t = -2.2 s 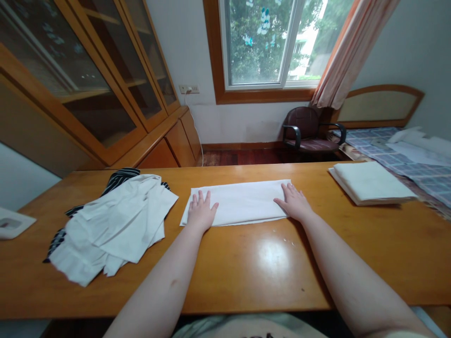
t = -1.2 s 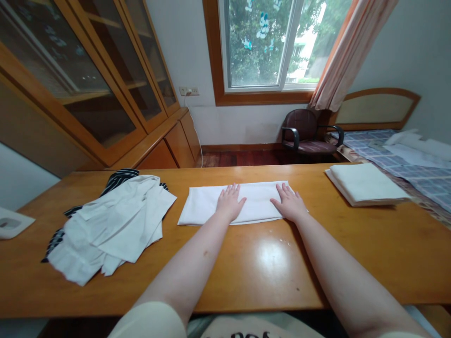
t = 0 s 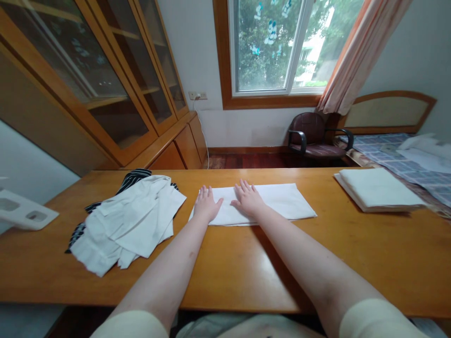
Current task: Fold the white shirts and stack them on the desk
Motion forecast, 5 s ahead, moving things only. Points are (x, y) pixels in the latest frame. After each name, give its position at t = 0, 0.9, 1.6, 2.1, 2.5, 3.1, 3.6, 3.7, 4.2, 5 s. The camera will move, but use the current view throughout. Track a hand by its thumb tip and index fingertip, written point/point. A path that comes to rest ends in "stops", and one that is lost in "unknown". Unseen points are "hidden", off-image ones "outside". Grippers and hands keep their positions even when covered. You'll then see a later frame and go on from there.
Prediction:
folded white shirt: (252, 204) (250, 204) (252, 203) (251, 204) (251, 204) (249, 203) (250, 202) (248, 202) (246, 203) (245, 209)
left hand: (222, 198)/(208, 187) (221, 198)/(208, 187) (222, 198)/(208, 187) (200, 197)/(190, 194) (202, 205)/(194, 200) (209, 197)/(209, 196) (232, 200)/(233, 200) (236, 203)/(240, 201) (248, 240)/(260, 223) (227, 207)/(225, 205)

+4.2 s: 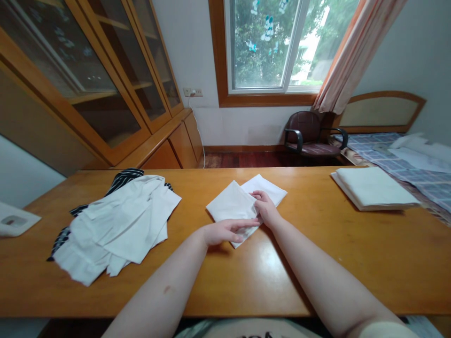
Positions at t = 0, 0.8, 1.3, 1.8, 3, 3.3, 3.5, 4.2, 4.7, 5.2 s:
folded white shirt: (243, 204) (242, 210) (243, 209) (242, 209) (242, 208) (243, 206) (243, 206) (243, 204) (232, 193) (239, 202)
left hand: (246, 243)/(258, 225) (224, 208)/(222, 206) (229, 209)/(225, 194) (225, 202)/(224, 195) (232, 210)/(235, 201) (218, 207)/(218, 197) (224, 214)/(220, 193) (228, 210)/(231, 205) (216, 193)/(217, 193) (225, 207)/(229, 198)
right hand: (254, 202)/(251, 191) (253, 203)/(256, 199) (255, 199)/(258, 200) (258, 197)/(260, 194) (251, 208)/(247, 197) (253, 203)/(249, 195) (254, 203)/(249, 195) (253, 200)/(248, 198) (250, 217)/(243, 200) unknown

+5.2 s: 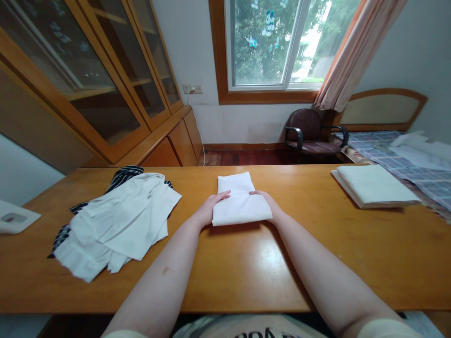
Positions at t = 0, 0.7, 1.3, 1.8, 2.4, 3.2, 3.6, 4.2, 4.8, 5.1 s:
folded white shirt: (239, 199) (238, 190) (236, 196) (239, 204) (244, 218) (244, 224) (243, 224) (241, 223) (241, 208) (241, 209)
left hand: (225, 205)/(229, 196) (224, 199)/(223, 196) (220, 196)/(220, 201) (218, 195)/(222, 202) (224, 200)/(223, 204) (228, 204)/(226, 207) (247, 219)/(240, 200) (247, 220)/(228, 196) (243, 204)/(237, 192) (245, 221)/(236, 202)

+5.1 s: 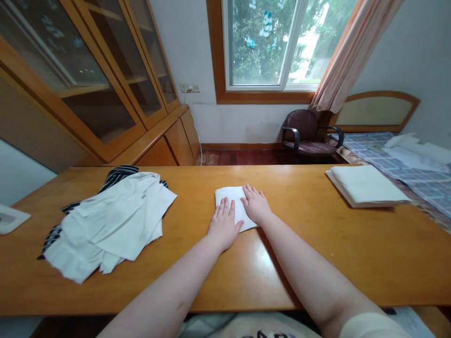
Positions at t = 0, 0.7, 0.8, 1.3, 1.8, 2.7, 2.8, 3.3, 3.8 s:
folded white shirt: (236, 208) (239, 209) (238, 208) (236, 208) (232, 209) (242, 213) (243, 216) (247, 219) (255, 240)
left hand: (240, 220)/(231, 202) (241, 203)/(240, 190) (241, 202)/(236, 190) (231, 199)/(217, 191) (231, 199)/(216, 190) (231, 192)/(228, 187) (235, 195)/(233, 188) (232, 197)/(237, 188) (241, 218)/(245, 218)
right hand: (242, 198)/(243, 187) (244, 198)/(244, 188) (244, 197)/(245, 187) (246, 196)/(246, 187) (237, 213)/(240, 194) (255, 204)/(255, 189) (254, 203)/(257, 188) (259, 201)/(248, 201) (258, 203)/(249, 210)

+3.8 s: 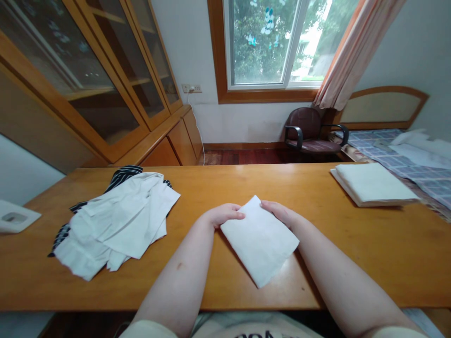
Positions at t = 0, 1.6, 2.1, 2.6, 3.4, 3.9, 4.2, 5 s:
folded white shirt: (259, 238) hidden hidden (375, 177) (383, 177) stops
crumpled white garment: (117, 221) (117, 221) (117, 221) (117, 221) (117, 221) (117, 221) (118, 221) (153, 208)
left hand: (245, 217)/(248, 217) (237, 194)/(240, 191) stops

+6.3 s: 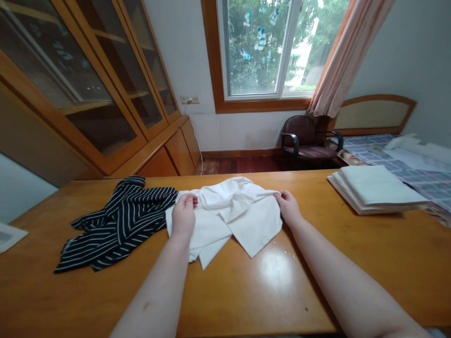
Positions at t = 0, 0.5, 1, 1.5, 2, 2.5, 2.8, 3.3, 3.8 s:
crumpled white garment: (225, 216) (232, 212) (242, 219) (242, 206) (230, 214) (235, 208) (238, 208) (254, 212) (257, 210)
left hand: (193, 196)/(199, 197) (215, 205)/(215, 206) (226, 212)/(229, 213) (193, 197)/(195, 194) (220, 237)/(224, 205) (218, 212)/(221, 211) (216, 209)/(218, 211) (215, 208)/(219, 204) (210, 220)/(214, 200)
right hand: (274, 194)/(276, 197) (262, 207)/(261, 200) (258, 212)/(254, 209) (298, 188)/(295, 186) (266, 211)/(260, 200) (291, 192)/(295, 187) (267, 213)/(265, 192) (261, 210)/(255, 209) (274, 201)/(275, 189)

